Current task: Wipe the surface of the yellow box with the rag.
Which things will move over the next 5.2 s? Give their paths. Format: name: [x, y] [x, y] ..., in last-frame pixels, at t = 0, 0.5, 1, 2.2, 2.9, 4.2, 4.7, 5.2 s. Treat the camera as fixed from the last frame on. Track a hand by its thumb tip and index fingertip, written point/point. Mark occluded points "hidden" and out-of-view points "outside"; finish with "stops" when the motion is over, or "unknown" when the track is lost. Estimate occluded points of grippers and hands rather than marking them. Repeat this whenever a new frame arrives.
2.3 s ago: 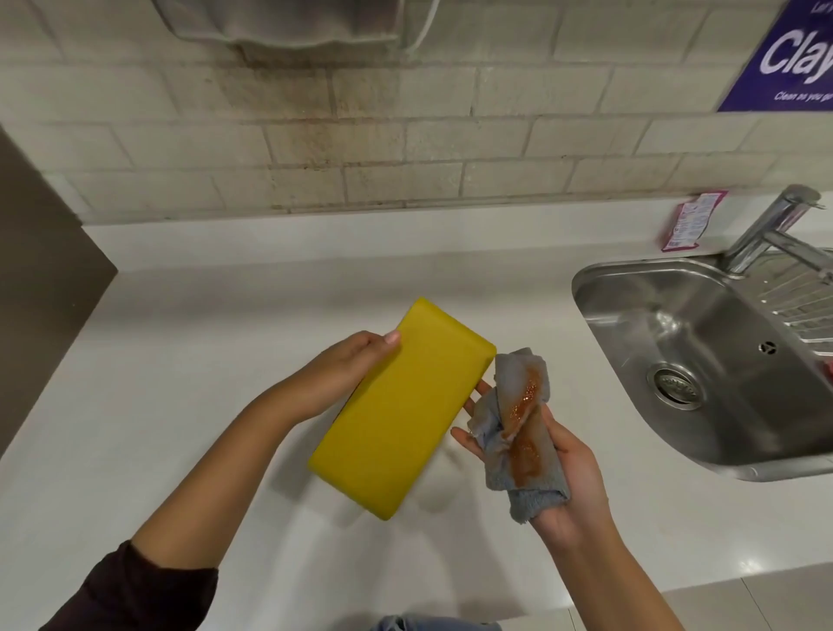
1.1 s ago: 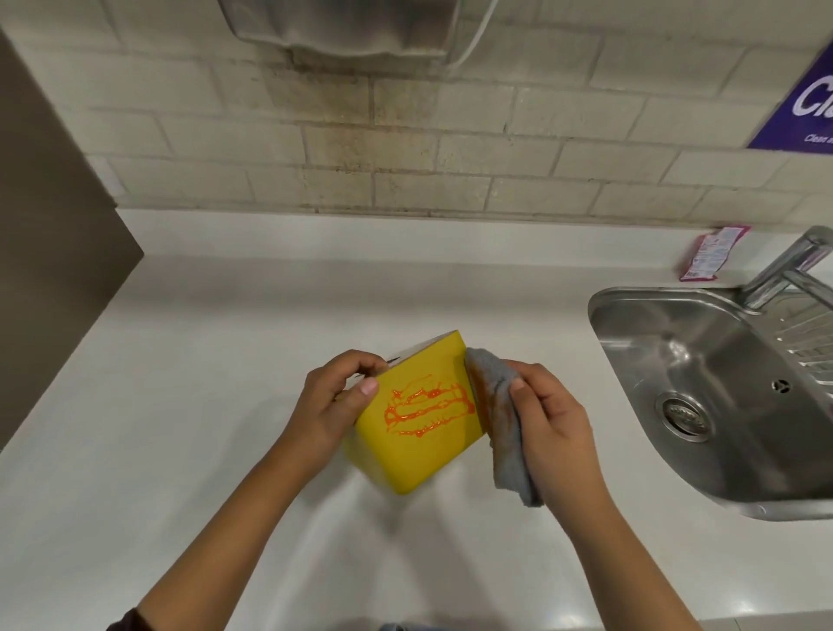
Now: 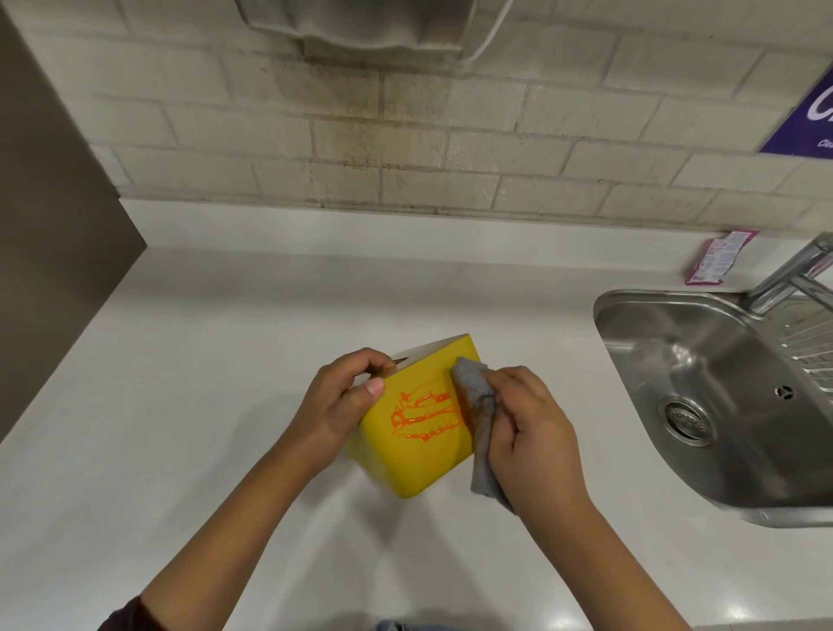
yellow tissue box: [416, 416] [416, 410] [415, 406] [405, 405] [407, 402] [411, 384] [375, 368] [390, 361]
gray stained rag: [483, 427] [484, 427] [472, 419] [437, 410] [421, 427] [476, 449] [525, 417] [551, 412]
left hand: [379, 374]/[400, 373] [379, 372]/[398, 373] [379, 368]/[396, 371] [376, 363]/[395, 368] [375, 360]/[393, 368] [360, 350]/[384, 358] [273, 315]/[312, 331] [279, 324]/[317, 336]
right hand: [498, 398]/[475, 381] [493, 397]/[468, 379] [486, 399]/[460, 377] [458, 380]/[429, 361] [427, 400]/[389, 398] [490, 423]/[466, 417] [526, 386]/[515, 364] [571, 385]/[576, 365]

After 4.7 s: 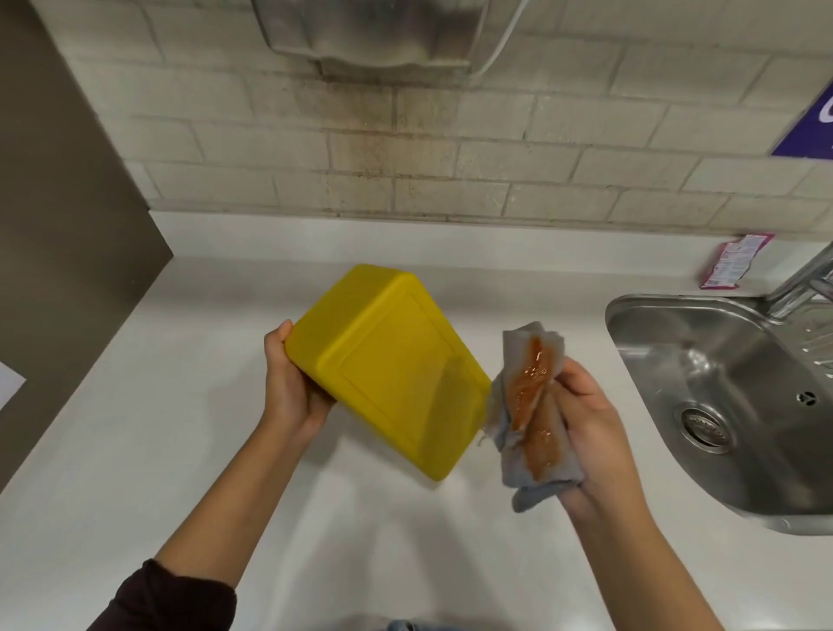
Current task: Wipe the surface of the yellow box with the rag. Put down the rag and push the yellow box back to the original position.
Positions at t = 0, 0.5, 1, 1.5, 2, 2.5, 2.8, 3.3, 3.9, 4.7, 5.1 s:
yellow tissue box: [388, 368] [403, 362] [403, 377] [403, 379] [398, 364] [337, 401] [341, 412] stops
gray stained rag: [534, 414] [559, 411] [509, 399] [493, 359] [520, 373] [513, 430] [515, 448] [525, 468] [601, 507] [686, 494] [706, 493]
left hand: [292, 317]/[329, 332] [298, 325]/[334, 336] [305, 358]/[356, 356] [317, 368]/[357, 360] [332, 350]/[354, 345] [429, 418]/[377, 378] [449, 451]/[390, 399] [480, 419]/[510, 427] [573, 430]/[589, 463] [653, 440]/[652, 458] [697, 443]/[707, 448]
right hand: [534, 385]/[523, 362] [579, 384]/[583, 364] [523, 388]/[536, 378] [502, 349]/[519, 334] [530, 350]/[513, 325] [516, 424]/[500, 401] [529, 438]/[499, 417] [542, 452]/[505, 434] [610, 479]/[568, 465] [713, 473]/[739, 458] [723, 491]/[735, 463]

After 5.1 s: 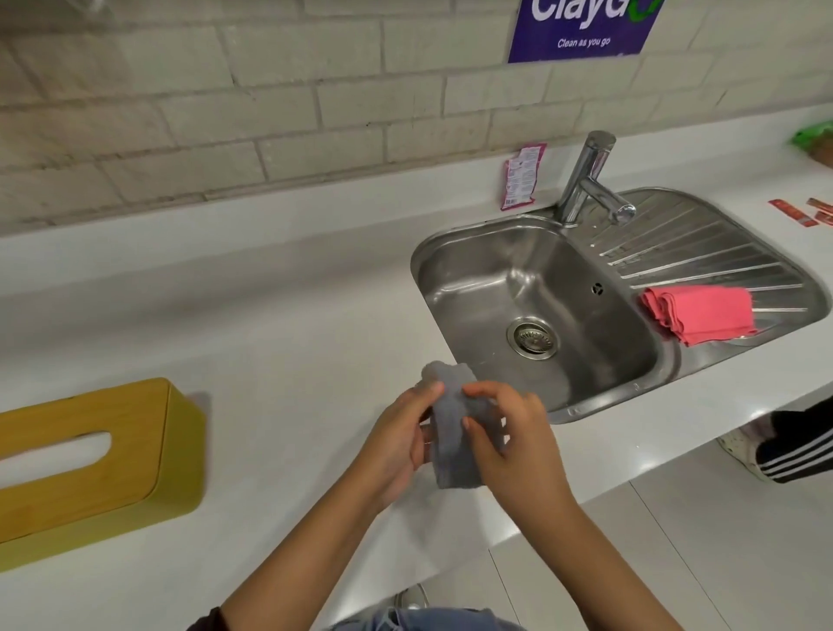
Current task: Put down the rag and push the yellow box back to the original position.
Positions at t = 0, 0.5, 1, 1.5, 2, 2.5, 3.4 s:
yellow tissue box: [81, 471] [81, 471] [81, 471] [81, 471] [87, 461] [145, 347] [175, 270]
gray stained rag: [458, 424] [459, 441] [469, 449] [469, 449] [469, 449] [469, 449] hidden
left hand: [436, 381]/[456, 380] [396, 421]/[394, 403] [246, 503]/[258, 493] outside outside [48, 393]/[60, 366] [95, 289]/[109, 269]
right hand: [465, 419]/[461, 392] [465, 461]/[454, 447] [300, 483]/[283, 470] [108, 550]/[85, 524] [114, 517]/[87, 493] [161, 367]/[150, 363] [206, 277]/[187, 260]

